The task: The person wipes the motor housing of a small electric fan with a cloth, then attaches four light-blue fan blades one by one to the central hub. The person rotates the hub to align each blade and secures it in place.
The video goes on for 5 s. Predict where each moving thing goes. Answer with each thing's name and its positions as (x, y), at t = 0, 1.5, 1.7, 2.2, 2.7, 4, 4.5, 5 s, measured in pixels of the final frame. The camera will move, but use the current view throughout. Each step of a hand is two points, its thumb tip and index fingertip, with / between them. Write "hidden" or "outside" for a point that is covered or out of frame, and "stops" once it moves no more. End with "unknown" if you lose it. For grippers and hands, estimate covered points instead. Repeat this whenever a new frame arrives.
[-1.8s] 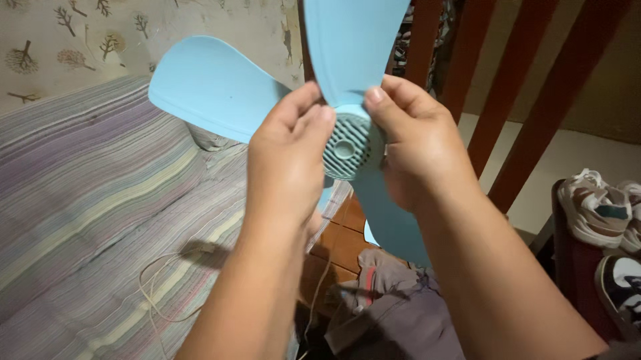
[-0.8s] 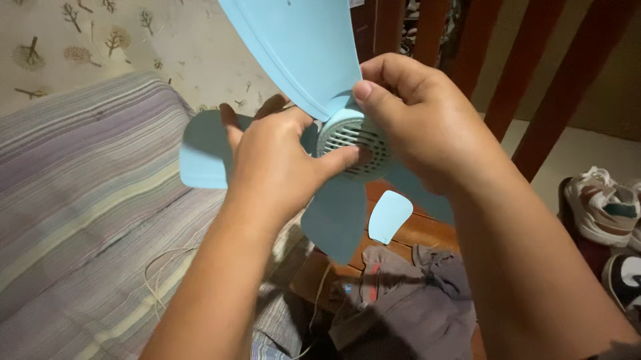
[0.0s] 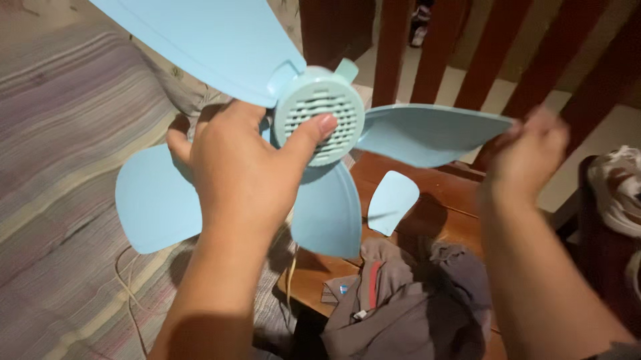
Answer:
small light-blue electric fan: (320, 120) (340, 134) (351, 136) (347, 130) (337, 134) (334, 146) stops
light-blue fan blade: (393, 202) outside outside outside outside outside outside outside
left hand: (330, 122)/(289, 116) (350, 136)/(295, 149) (378, 131)/(315, 128) (367, 125)/(327, 121) (353, 132)/(318, 129) (349, 140)/(321, 128) (341, 150)/(316, 133) (340, 145)/(317, 124)
right hand: (540, 114)/(529, 121) outside outside outside outside (446, 16)/(430, 25) (431, 32)/(437, 54) (451, 4)/(433, 16)

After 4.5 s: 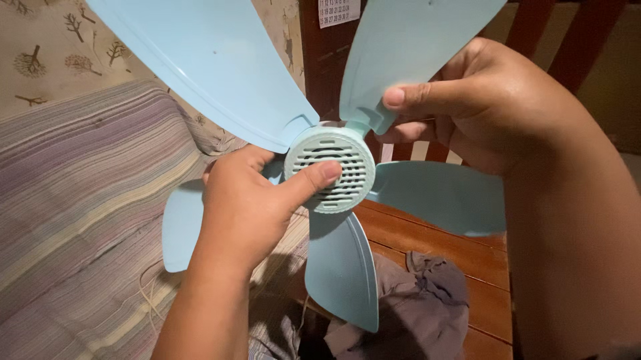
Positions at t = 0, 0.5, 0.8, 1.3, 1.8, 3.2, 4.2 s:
small light-blue electric fan: (330, 171) (328, 167) (327, 168) (330, 165) (329, 156) (323, 126) (322, 118)
light-blue fan blade: (409, 38) (418, 34) (411, 38) (399, 36) (372, 35) (331, 27) (254, 20)
left hand: (334, 168)/(317, 159) (332, 164)/(318, 152) (331, 167)/(316, 157) (334, 163)/(320, 155) (332, 155)/(310, 156) (310, 30)/outside (320, 95)/(306, 104)
right hand: (392, 94)/(401, 107) (399, 78)/(393, 84) (391, 92)/(389, 98) (392, 87)/(405, 101) (419, 36)/(432, 25) (353, 139)/(349, 151) (346, 159)/(353, 193)

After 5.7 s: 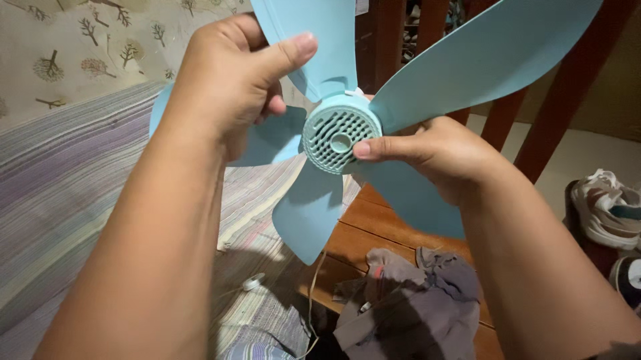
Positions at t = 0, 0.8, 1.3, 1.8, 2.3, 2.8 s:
small light-blue electric fan: (340, 140) (338, 146) (341, 141) (339, 140) (342, 150) (335, 156)
light-blue fan blade: (312, 22) (318, 22) (329, 18) (330, 18) (309, 20) (301, 36)
left hand: (311, 41)/(303, 47) (316, 51)/(315, 59) (329, 42)/(324, 52) (326, 43)/(322, 55) (322, 62)/(319, 70) (317, 81)/(314, 90)
right hand: (360, 152)/(357, 127) (353, 163)/(354, 140) (355, 156)/(358, 116) (352, 154)/(360, 116) (356, 164)/(351, 134) (346, 164)/(345, 129)

